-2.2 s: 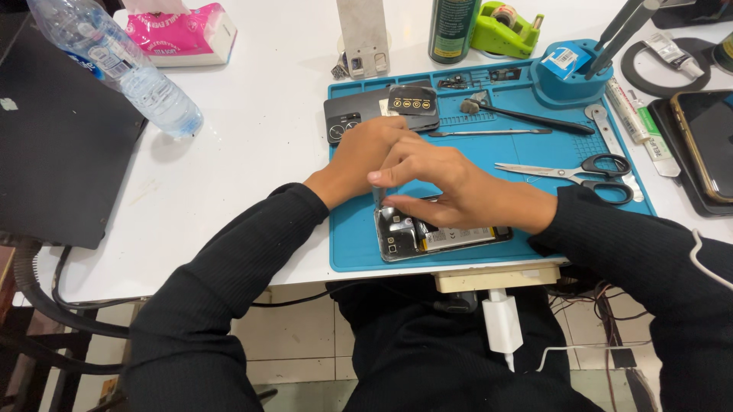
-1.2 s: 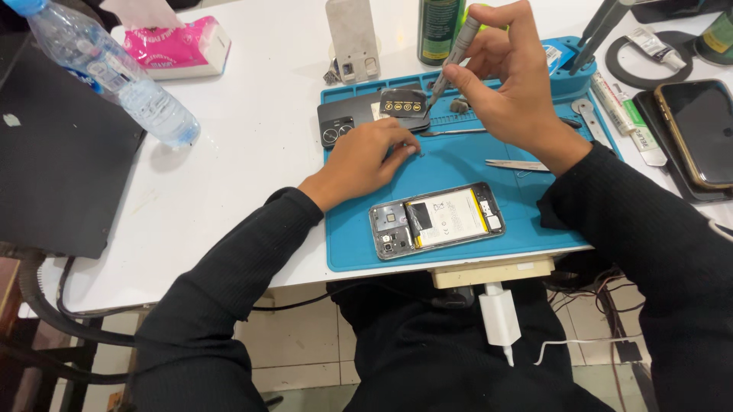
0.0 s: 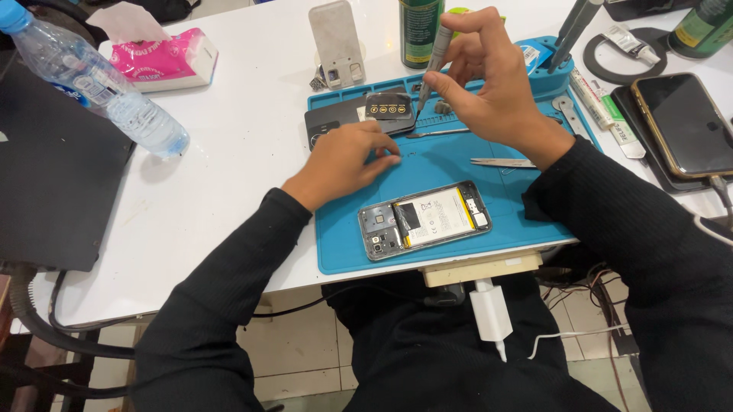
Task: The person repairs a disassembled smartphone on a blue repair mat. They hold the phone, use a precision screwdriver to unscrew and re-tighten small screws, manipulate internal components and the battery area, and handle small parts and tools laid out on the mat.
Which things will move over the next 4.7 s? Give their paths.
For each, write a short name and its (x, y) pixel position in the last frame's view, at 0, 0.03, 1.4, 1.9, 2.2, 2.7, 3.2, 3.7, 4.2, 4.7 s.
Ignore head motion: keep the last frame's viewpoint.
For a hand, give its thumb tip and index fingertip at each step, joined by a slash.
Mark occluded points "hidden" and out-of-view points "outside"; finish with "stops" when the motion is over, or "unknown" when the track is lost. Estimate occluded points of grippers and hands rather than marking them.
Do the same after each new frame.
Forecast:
gray precision screwdriver: (434, 64) (434, 64) (436, 77) (432, 80) (433, 80) (431, 82) (432, 84) (429, 89) (436, 81) (437, 81)
left hand: (394, 163)/(394, 158) (396, 162)/(394, 157) (382, 111)/(387, 130) (386, 112)/(390, 128) (387, 116)/(393, 128) (387, 117)/(392, 129) (388, 119)/(393, 131) (388, 117)/(391, 128) (398, 115)/(398, 129) (396, 121)/(395, 134)
right hand: (406, 67)/(425, 1) (405, 67)/(425, 1) (420, 81)/(450, 25) (418, 85)/(450, 29) (419, 86)/(451, 27) (419, 87)/(450, 28) (419, 87)/(448, 28) (415, 98)/(442, 42) (421, 93)/(452, 38) (423, 88)/(451, 25)

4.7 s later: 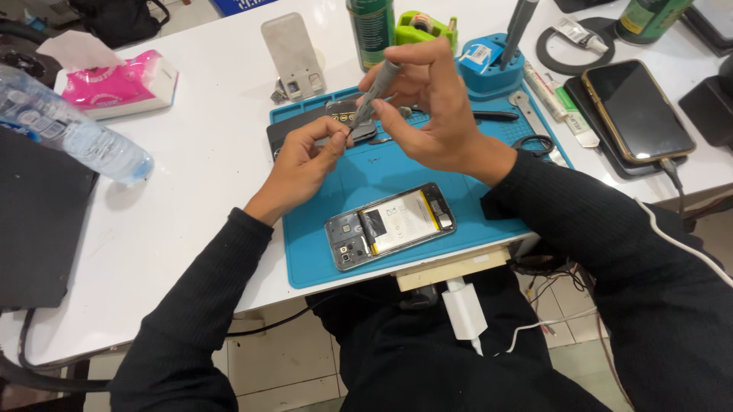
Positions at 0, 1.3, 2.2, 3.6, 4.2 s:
gray precision screwdriver: (373, 94) (371, 98) (392, 113) (412, 155) (413, 156)
left hand: (350, 132)/(352, 144) (355, 145)/(356, 155) (363, 161)/(366, 172) (371, 184)/(370, 188) (371, 190)/(367, 191)
right hand: (365, 100)/(376, 41) (362, 107)/(370, 48) (583, 104)/(662, 36) (406, 161)/(406, 145) (405, 162)/(406, 147)

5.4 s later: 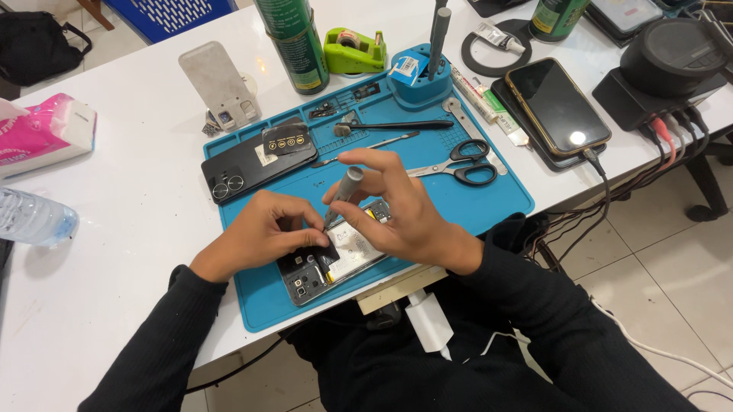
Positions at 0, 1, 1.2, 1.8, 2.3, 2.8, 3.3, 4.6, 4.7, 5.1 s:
gray precision screwdriver: (341, 197) (316, 246) (318, 250) (313, 269) (295, 277) hidden hidden (386, 171) (405, 160) (414, 171)
opened smartphone with exposed battery: (341, 252) (328, 262) (329, 263) (330, 255) (336, 250) (337, 249) (337, 250) (342, 250) (342, 249) (347, 245)
left hand: (324, 240)/(323, 240) (258, 306)/(307, 278) (271, 314)/(314, 279) (279, 319)/(315, 284) (282, 317)/(314, 283) (286, 314)/(311, 287) (287, 310)/(312, 285) (285, 309)/(308, 280) (301, 295)/(309, 274) (315, 196)/(315, 180)
right hand: (338, 211)/(346, 159) (320, 256)/(311, 216) (327, 260)/(312, 226) (329, 276)/(302, 253) (324, 282)/(295, 268) (325, 309)/(287, 288) (322, 305)/(289, 283) (390, 184)/(401, 155) (407, 166)/(424, 141) (417, 174)/(438, 149)

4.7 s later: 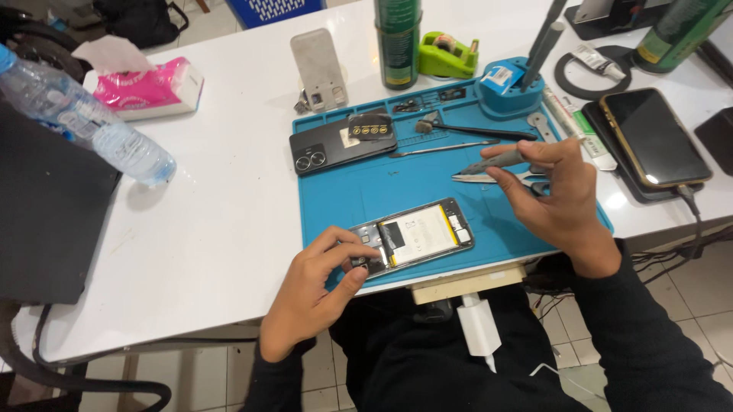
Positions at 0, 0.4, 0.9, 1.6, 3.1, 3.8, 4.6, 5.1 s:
gray precision screwdriver: (494, 161) (498, 175) (518, 169) (490, 213) (405, 241) (416, 237) (362, 257) (351, 254)
left hand: (374, 268)/(379, 253) (392, 183)/(394, 168) (394, 176)/(381, 170) (342, 226)/(351, 233) (335, 230)/(346, 237) (346, 262)/(360, 260) (335, 261)/(354, 264) (320, 255)/(345, 260)
right hand: (492, 169)/(521, 145) (499, 179)/(531, 156) (518, 175)/(559, 151) (485, 226)/(532, 196) (408, 254)/(453, 236) (410, 256)/(432, 210) (383, 262)/(357, 245) (374, 283)/(354, 245)

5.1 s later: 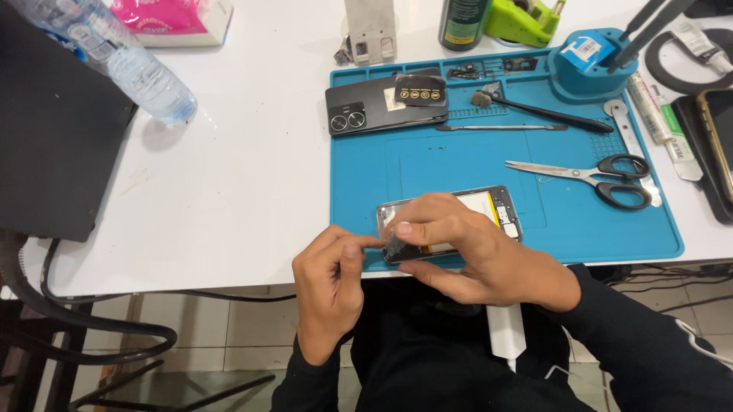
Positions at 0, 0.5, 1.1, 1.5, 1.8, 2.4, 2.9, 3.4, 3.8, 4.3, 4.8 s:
gray precision screwdriver: (394, 241) (455, 200) (523, 154) (528, 157) (524, 160) (504, 171) (503, 173) (504, 173) (501, 173) (444, 196) (438, 198)
left hand: (355, 235)/(378, 241) (376, 177)/(371, 172) (430, 155)/(424, 149) (434, 141)/(420, 138) (440, 173)/(433, 175) (440, 161)/(436, 177) (438, 162)/(437, 178) (438, 165)/(434, 181) (431, 180)/(430, 188) (383, 264)/(413, 220) (396, 252)/(417, 219)
right hand: (411, 273)/(406, 236) (402, 272)/(397, 255) (512, 168)/(553, 139) (521, 167)/(570, 138) (523, 169)/(576, 153) (505, 184)/(556, 171) (503, 186)/(555, 173) (502, 187)/(554, 173) (495, 189)/(545, 167) (449, 208)/(462, 173) (446, 210)/(452, 178)

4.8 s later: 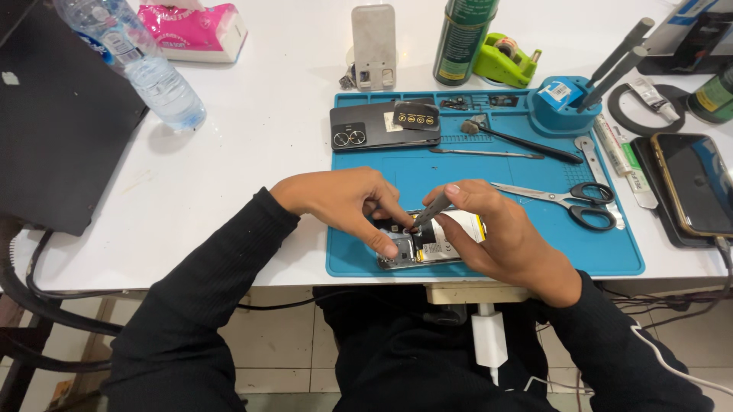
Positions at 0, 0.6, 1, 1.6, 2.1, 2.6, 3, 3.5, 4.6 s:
gray precision screwdriver: (432, 209) (423, 204) (424, 200) (427, 210) (516, 182) (523, 182) (522, 183) (525, 184) (491, 191)
left hand: (390, 259)/(409, 232) (400, 143)/(405, 146) (424, 173)/(428, 158) (427, 172)/(426, 162) (427, 175)/(424, 170) (431, 171)/(431, 164) (434, 180)/(430, 173) (437, 168)/(427, 164) (445, 166)/(436, 185)
right hand: (438, 222)/(446, 189) (429, 238)/(429, 187) (431, 233)/(432, 180) (427, 232)/(430, 192) (504, 194)/(543, 161) (514, 192)/(557, 161) (512, 195)/(553, 161) (516, 194)/(560, 161) (501, 209)/(511, 196)

